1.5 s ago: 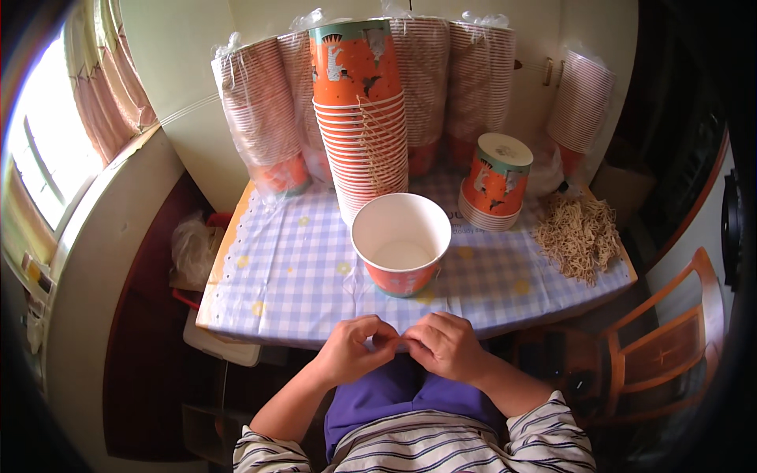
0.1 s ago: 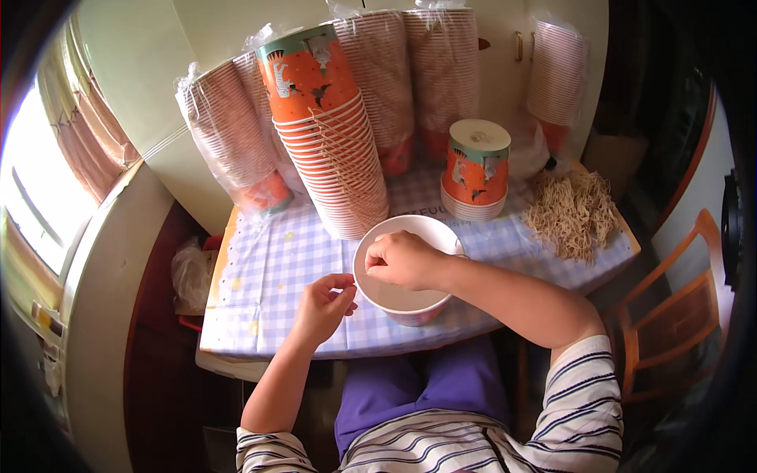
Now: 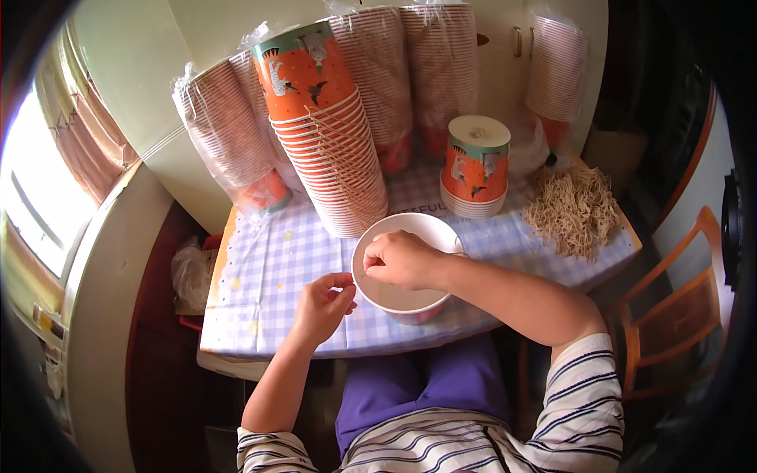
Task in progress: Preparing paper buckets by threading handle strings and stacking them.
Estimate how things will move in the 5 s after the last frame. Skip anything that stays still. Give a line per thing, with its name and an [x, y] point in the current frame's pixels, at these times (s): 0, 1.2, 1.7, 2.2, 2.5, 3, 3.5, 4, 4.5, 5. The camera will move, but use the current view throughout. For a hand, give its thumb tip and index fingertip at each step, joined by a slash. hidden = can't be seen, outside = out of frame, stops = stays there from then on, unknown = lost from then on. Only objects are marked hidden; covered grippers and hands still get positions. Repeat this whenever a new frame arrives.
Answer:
thin beige handle string: [358, 280] [363, 278] [353, 295] [367, 308] [371, 290] [367, 290] [369, 270] [371, 274] stops
left hand: [352, 288]/[355, 282] [345, 289]/[347, 289] [335, 305]/[341, 307] [356, 327]/[359, 326] [350, 294]/[357, 295] [338, 285]/[340, 272] [372, 270]/[379, 264] [357, 280]/[367, 273] stops
right hand: [373, 271]/[374, 270] [380, 272]/[373, 259] [377, 316]/[380, 283] [411, 305]/[401, 280] [382, 298]/[376, 279] [397, 286]/[376, 266] [376, 263]/[362, 260] [383, 273]/[382, 262] [381, 287]/[383, 281] [390, 295]/[388, 279]

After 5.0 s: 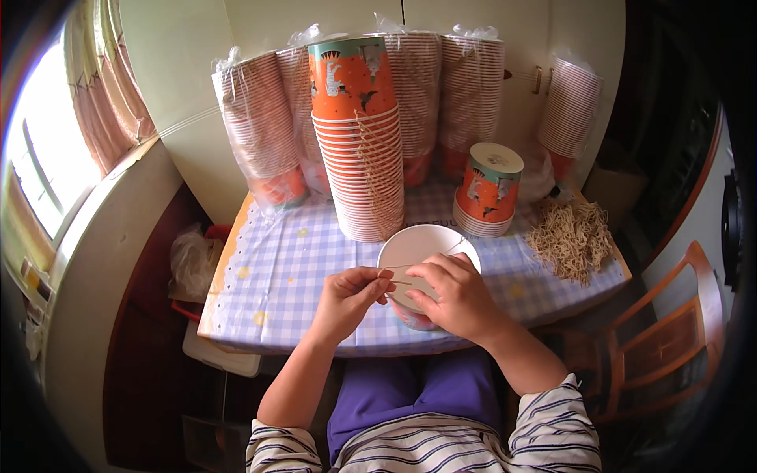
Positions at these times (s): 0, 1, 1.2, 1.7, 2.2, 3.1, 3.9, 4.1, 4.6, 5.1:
orange paper bucket with white interior: [428, 273] [414, 259] [413, 256] [395, 251] [394, 251] [387, 253] [401, 245] stops
thin beige handle string: [400, 274] [394, 299] [391, 297] [379, 289] [376, 286] [370, 288] [394, 276] [396, 275] [396, 267] [393, 262]
left hand: [385, 280]/[391, 274] [380, 307]/[382, 301] [383, 306]/[381, 302] [382, 304]/[379, 302] [380, 305]/[375, 300] [374, 306]/[374, 306] [396, 316]/[401, 306] [395, 311]/[399, 303] [393, 308]/[400, 298] [389, 292]/[398, 283]
right hand: [412, 292]/[414, 276] [411, 316]/[409, 306] [408, 307]/[408, 298] [400, 307]/[393, 299] [404, 299]/[394, 298] [404, 302]/[396, 301] [411, 301]/[402, 303] [415, 296]/[402, 299] [411, 291]/[401, 295] [410, 284]/[401, 287]

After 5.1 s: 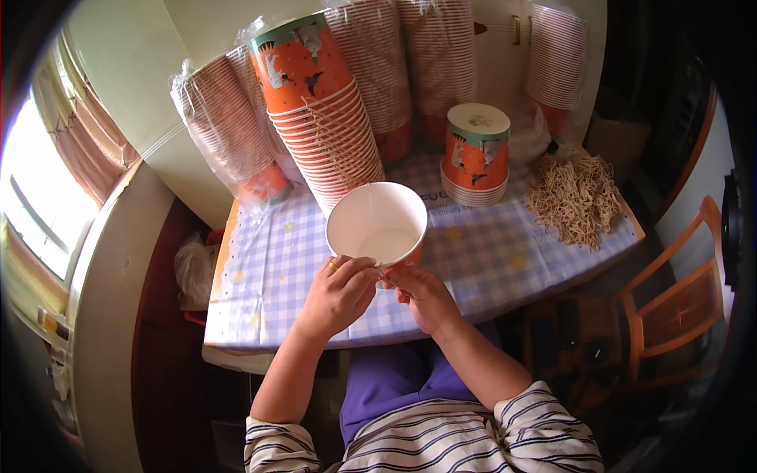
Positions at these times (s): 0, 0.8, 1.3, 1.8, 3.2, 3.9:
thin beige handle string: [373, 251] [358, 257] stops
right hand: [393, 271]/[385, 275] [401, 268]/[405, 269] [410, 275]/[409, 265] [387, 284]/[382, 277] [394, 281]/[392, 275] [386, 278]/[385, 274]

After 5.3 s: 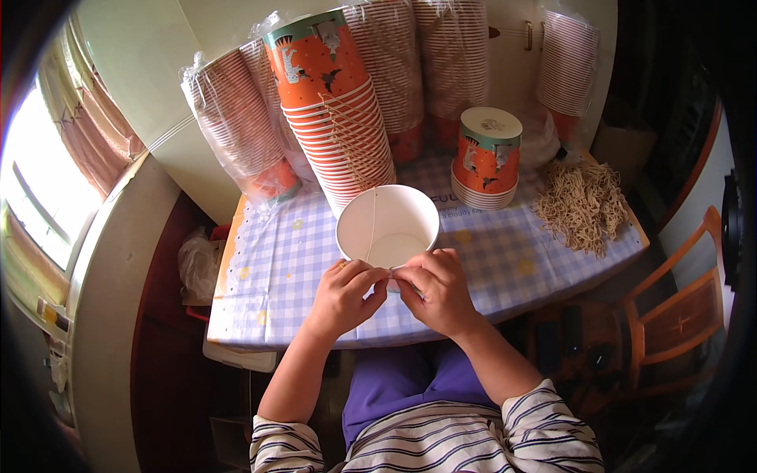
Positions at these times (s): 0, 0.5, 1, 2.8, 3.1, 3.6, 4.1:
left hand: [381, 280]/[385, 275] [379, 281]/[383, 274] [379, 287]/[381, 272] [377, 286]/[382, 277] [379, 285]/[382, 279] [374, 290]/[376, 278] [372, 291]/[372, 285]

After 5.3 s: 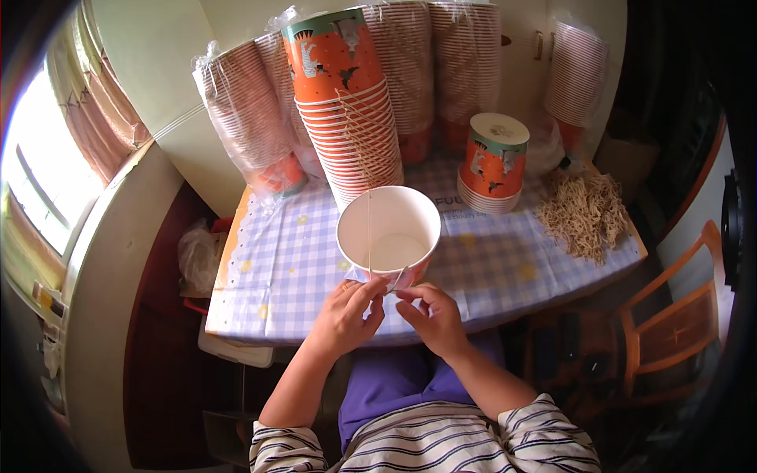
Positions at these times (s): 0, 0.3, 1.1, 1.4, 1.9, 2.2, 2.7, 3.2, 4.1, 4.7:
orange paper bucket with white interior: [389, 235] [384, 238] [382, 238] [381, 239] [380, 239] [382, 239] [382, 239] [380, 241] [374, 238] [380, 235]
thin beige handle string: [370, 263] [368, 264] [345, 264] [342, 265] [344, 266] [344, 267] [346, 267] [357, 252] [413, 272] [405, 264]
left hand: [376, 296]/[385, 276] [379, 303]/[389, 277] [345, 287]/[352, 274] [401, 300]/[399, 283] [399, 296]/[398, 289] [400, 300]/[400, 296] [403, 306]/[404, 304] [348, 296]/[349, 279] [360, 280]/[361, 265] [392, 274]/[398, 261]
right hand: [399, 306]/[402, 296] [388, 290]/[386, 286] [408, 270]/[404, 271] [408, 276]/[403, 274] [406, 282]/[401, 281] [405, 283]/[401, 282] [407, 270]/[403, 273] [389, 240]/[380, 226] [429, 290]/[425, 275] [409, 271]/[410, 268]

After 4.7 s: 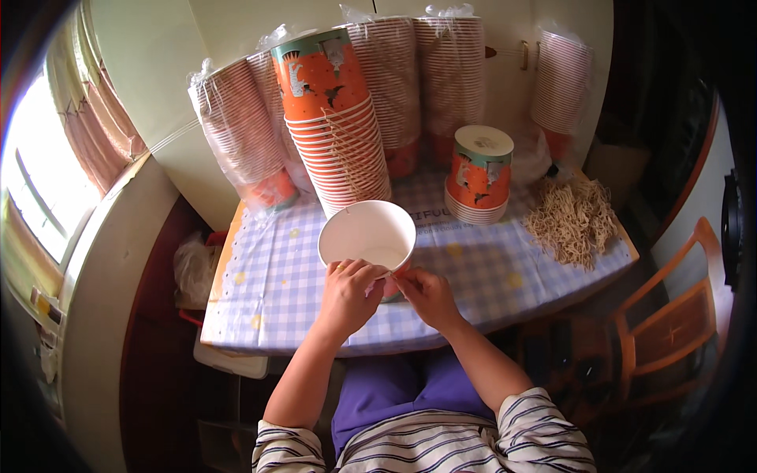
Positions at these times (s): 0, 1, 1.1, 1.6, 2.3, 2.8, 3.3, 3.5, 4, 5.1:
orange paper bucket with white interior: [368, 247] [369, 246] [369, 246] [370, 246] [371, 245] [371, 246] [372, 248] [367, 263] [366, 259] [368, 256]
thin beige handle string: [393, 274] [398, 285] [399, 285] [398, 286] [396, 281] [396, 279] [435, 262] [438, 247] [409, 282] [409, 278]
left hand: [380, 284]/[385, 272] [391, 280]/[397, 261] [391, 279]/[398, 261] [391, 281]/[396, 261] [391, 278]/[395, 265] [394, 280]/[398, 260] [353, 285]/[361, 276] [316, 276]/[324, 254] [388, 299]/[395, 289] [406, 278]/[410, 258]
right hand: [397, 281]/[398, 278] [395, 289]/[392, 286] [394, 289]/[392, 286] [395, 288]/[392, 285] [396, 286]/[393, 283] [397, 286]/[395, 283] [438, 267]/[436, 265] [443, 252]/[442, 250] [417, 284]/[417, 282] [403, 286]/[407, 284]

